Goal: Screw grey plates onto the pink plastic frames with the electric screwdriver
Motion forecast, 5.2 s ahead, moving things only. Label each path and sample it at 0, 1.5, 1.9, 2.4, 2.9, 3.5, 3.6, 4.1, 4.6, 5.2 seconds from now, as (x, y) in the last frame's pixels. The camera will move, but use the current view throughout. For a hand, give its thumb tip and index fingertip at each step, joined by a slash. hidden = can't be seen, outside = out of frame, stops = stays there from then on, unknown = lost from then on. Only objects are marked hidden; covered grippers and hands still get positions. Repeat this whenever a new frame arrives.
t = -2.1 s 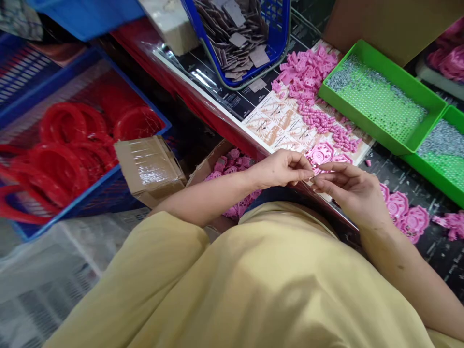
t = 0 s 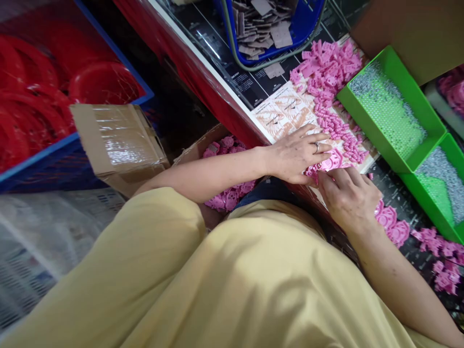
left hand: (314, 180)/(330, 159) (314, 180)/(331, 158) (317, 183)/(330, 159) (318, 183)/(331, 160) (315, 188)/(329, 159) (298, 106)/(297, 105) (287, 64)/(284, 69) (282, 34)/(276, 38) (293, 10)/(298, 11) (336, 130)/(337, 123)
right hand: (317, 177)/(323, 180) (322, 177)/(327, 182) (342, 182)/(341, 178) (333, 179)/(333, 176) (365, 195)/(365, 186) (372, 197)/(375, 186) (375, 195)/(377, 183) (369, 181)/(368, 167) (358, 189)/(356, 174) (352, 125)/(348, 124)

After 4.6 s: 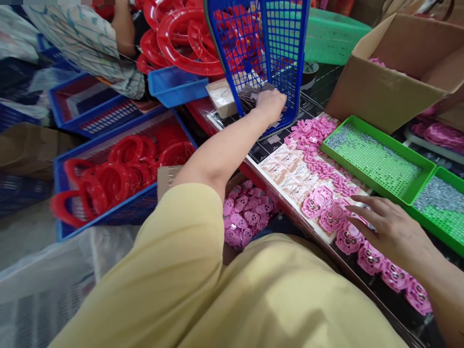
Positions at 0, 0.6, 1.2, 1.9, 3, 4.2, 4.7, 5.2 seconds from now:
small grey plate: hidden (325, 166) (322, 185) (318, 208) stops
small grey plate: hidden hidden hidden (345, 211) (329, 218) stops
small grey plate: hidden hidden hidden hidden (366, 216) (349, 237) stops
small grey plate: hidden hidden hidden hidden hidden hidden (400, 246) (373, 256)
left hand: (282, 109)/(286, 108) (320, 171)/(319, 167) (302, 174)/(313, 166) (347, 210)/(359, 197) (370, 229)/(379, 217) (355, 219)/(370, 206) (401, 251)/(406, 227) (376, 228)/(396, 217)
right hand: (349, 220)/(345, 207) (327, 168)/(328, 167) (328, 212)/(322, 203) (351, 208)/(348, 193) (374, 225)/(371, 221) (355, 247)/(357, 241) (416, 261)/(406, 248) (377, 266)/(377, 262)

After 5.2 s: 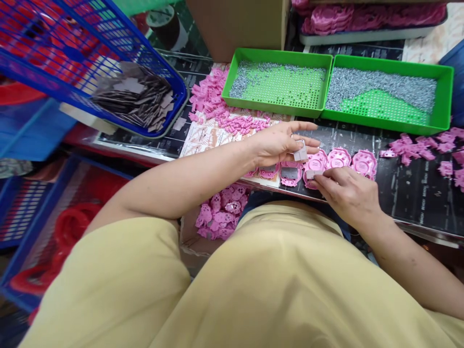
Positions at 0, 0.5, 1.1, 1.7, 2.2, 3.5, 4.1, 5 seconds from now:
pink plastic frame: (364, 165) (364, 165) (364, 165) (364, 165) (363, 169) (365, 148) (375, 147) (377, 147)
small grey plate: (300, 153) (321, 160) (359, 166) (334, 176) stops
small grey plate: hidden hidden hidden hidden (368, 179) (366, 157) (374, 155) (377, 154)
left hand: (301, 150)/(315, 128) (314, 152)/(332, 135) (188, 122)/(177, 134) (281, 140)/(281, 137) (369, 184)/(361, 179) (360, 160)/(356, 154) (368, 153)/(361, 154) (369, 155)/(363, 154)
right hand: (315, 181)/(316, 178) (317, 169)/(317, 155) (360, 175)/(364, 167) (380, 172)/(378, 169) (416, 170)/(408, 167) outside outside outside

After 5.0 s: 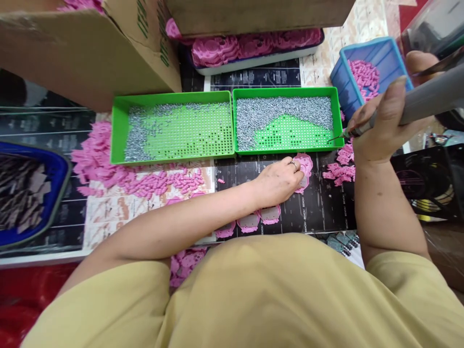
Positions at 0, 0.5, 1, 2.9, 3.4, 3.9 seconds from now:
grey electric screwdriver: (417, 102) (411, 103) (390, 183) (423, 85) hidden hidden
pink plastic frame: (302, 172) (303, 172) (303, 172) (309, 174) stops
left hand: (297, 182)/(294, 180) (296, 181)/(294, 180) (298, 180)/(294, 180) (306, 158)/(302, 161) (310, 163)/(305, 164) (311, 180)/(304, 180)
right hand: (394, 84)/(406, 64) (391, 68)/(393, 71) (422, 155)/(428, 126) (400, 58)/(405, 50) unknown

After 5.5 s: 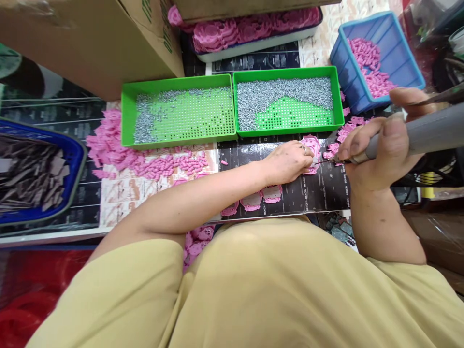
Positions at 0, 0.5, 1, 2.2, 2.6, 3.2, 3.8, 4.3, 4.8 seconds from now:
grey electric screwdriver: (417, 136) (436, 143) (447, 153) (416, 140) (414, 143) (412, 150) (397, 137) (383, 136) (404, 91)
left hand: (309, 168)/(305, 170) (314, 159)/(322, 157) (310, 162)/(307, 165) (305, 163)/(302, 164) (305, 165)/(303, 170) (314, 168)/(309, 171) (308, 174)/(312, 154) stops
right hand: (392, 119)/(396, 99) outside unknown

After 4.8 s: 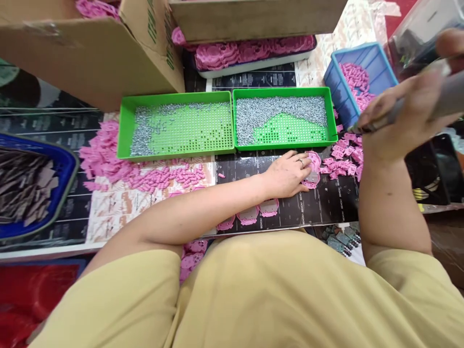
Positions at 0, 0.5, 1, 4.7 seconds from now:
grey electric screwdriver: (391, 123) (406, 89) (402, 145) (339, 146)
pink plastic frame: (311, 170) (314, 167) (314, 170) (294, 177)
pink plastic frame: (269, 205) (269, 205) (269, 205) (280, 169)
small grey plate: (269, 207) (269, 207) (269, 207) (282, 177)
small grey plate: (311, 178) (314, 173) (314, 176) (296, 180)
left hand: (307, 189)/(308, 171) (310, 188)/(311, 169) (309, 189)/(314, 159) (276, 179)/(275, 176)

